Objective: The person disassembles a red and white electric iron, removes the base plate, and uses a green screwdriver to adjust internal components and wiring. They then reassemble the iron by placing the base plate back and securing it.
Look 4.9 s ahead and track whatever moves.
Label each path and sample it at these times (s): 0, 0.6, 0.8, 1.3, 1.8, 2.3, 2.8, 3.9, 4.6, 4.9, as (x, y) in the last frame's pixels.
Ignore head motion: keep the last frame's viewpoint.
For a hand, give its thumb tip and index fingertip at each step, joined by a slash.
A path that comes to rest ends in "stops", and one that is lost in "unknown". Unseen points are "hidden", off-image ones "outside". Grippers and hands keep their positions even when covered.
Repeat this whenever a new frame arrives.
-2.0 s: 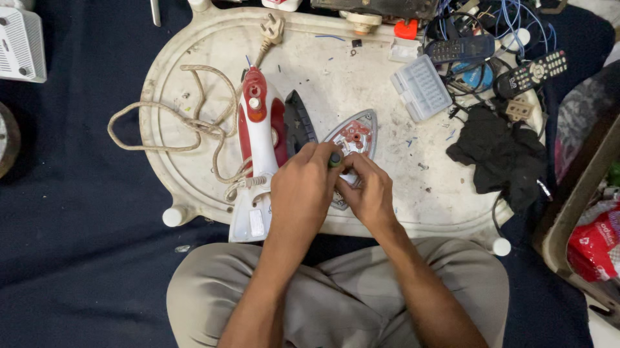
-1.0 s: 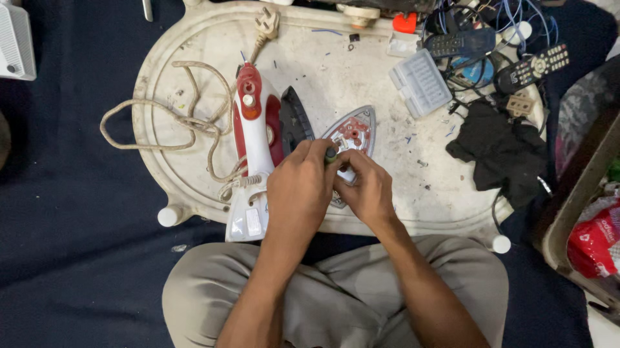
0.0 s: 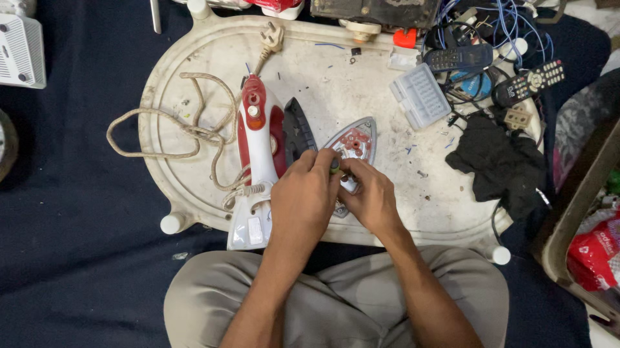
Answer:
green screwdriver: (335, 167) (338, 177) (338, 178) hidden hidden hidden hidden (358, 194) (360, 197) hidden
left hand: (340, 173)/(332, 160) (343, 180)/(336, 171) (339, 179)/(342, 170) (326, 189)/(333, 174) (347, 191)/(343, 187) (343, 199)/(343, 195) (349, 190)/(346, 187) (346, 194)/(342, 190) (340, 205)/(339, 189) (337, 198)/(339, 191)
right hand: (337, 184)/(342, 164) (335, 186)/(338, 165) (335, 185)/(341, 165) (332, 186)/(338, 170) (342, 186)/(347, 176) (339, 197)/(347, 173) (335, 200)/(345, 174) (342, 198)/(349, 177) (343, 200)/(345, 164) (340, 195)/(344, 166)

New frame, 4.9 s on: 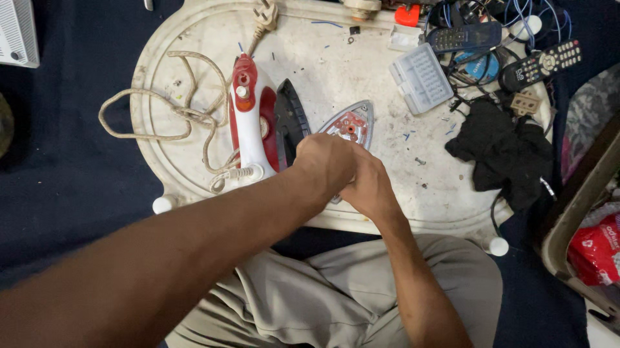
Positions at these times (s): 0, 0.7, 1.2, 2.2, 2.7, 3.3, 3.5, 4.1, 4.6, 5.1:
left hand: (329, 178)/(332, 172) (354, 153)/(356, 123) (320, 123)/(319, 119) (327, 140)/(322, 130) (326, 131)/(321, 122) (323, 131)/(339, 140) (324, 128)/(332, 149) (329, 149)/(337, 158) (324, 139)/(337, 154) (318, 139)/(335, 158)
right hand: (331, 175)/(335, 145) (341, 167)/(343, 151) (331, 164)/(326, 146) (331, 164)/(328, 156) (329, 165)/(327, 150) (332, 165)/(331, 158) (337, 164)/(332, 155) (334, 160)/(325, 149) (335, 163)/(329, 145) (332, 166)/(332, 140)

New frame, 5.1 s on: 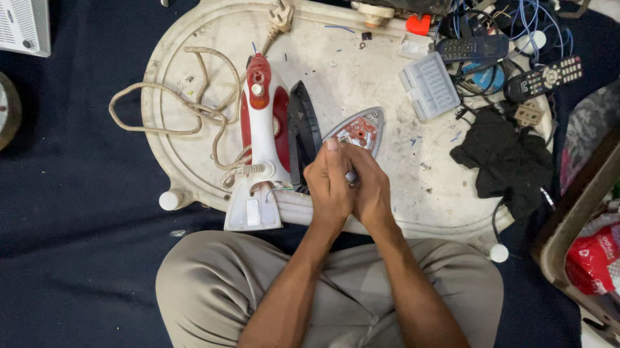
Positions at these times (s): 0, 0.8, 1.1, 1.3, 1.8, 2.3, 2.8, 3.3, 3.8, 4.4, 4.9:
left hand: (332, 144)/(346, 163) (336, 136)/(349, 156) (331, 143)/(342, 159) (327, 144)/(339, 149) (334, 141)/(343, 139) (331, 137)/(338, 139) (331, 136)/(339, 139) (324, 135)/(335, 137) (351, 157)/(346, 142) (339, 169)/(354, 144) (327, 163)/(353, 135)
right hand: (341, 171)/(343, 145) (335, 171)/(344, 135) (335, 169)/(340, 138) (339, 172)/(337, 150) (340, 174)/(340, 156) (335, 172)/(337, 159) (334, 173)/(336, 159) (332, 170)/(336, 162) (339, 165)/(341, 151) (334, 172)/(339, 152) (348, 175)/(358, 148)

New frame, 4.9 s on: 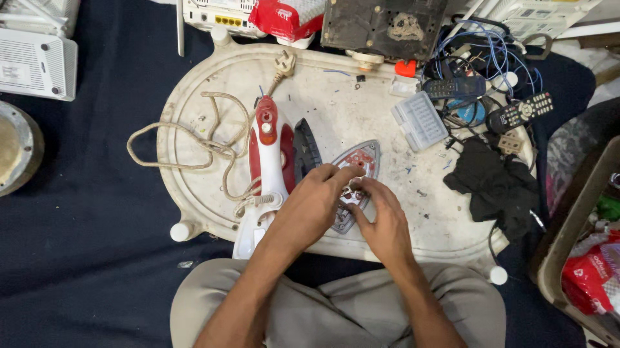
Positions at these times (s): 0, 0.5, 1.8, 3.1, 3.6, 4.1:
left hand: (335, 194)/(357, 169) (350, 192)/(356, 170) (354, 191)/(348, 177) (357, 190)/(349, 175) (354, 191)/(340, 179) (356, 191)/(342, 180)
right hand: (353, 205)/(361, 181) (355, 205)/(355, 187) (351, 204)/(352, 187) (349, 204)/(349, 196) (350, 206)/(348, 198) (347, 204)/(352, 191)

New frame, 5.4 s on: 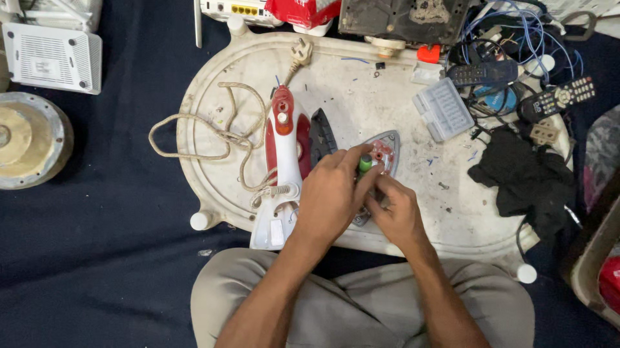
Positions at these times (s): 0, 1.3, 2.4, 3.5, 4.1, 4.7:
green screwdriver: (364, 165) (354, 160) (364, 182) (347, 165) (350, 169) (342, 159)
metal iron soleplate: (373, 174) (373, 177) (375, 177) (382, 176) (383, 168) (370, 157)
left hand: (378, 170)/(367, 150) (374, 161)/(361, 144) (380, 186)/(361, 175) (364, 167)/(344, 160) (366, 171)/(350, 161) (359, 157)/(345, 151)
right hand: (368, 196)/(370, 180) (357, 217)/(360, 205) (362, 219)/(368, 210) (376, 213)/(377, 200) (374, 196)/(376, 183) (377, 196)/(388, 170)

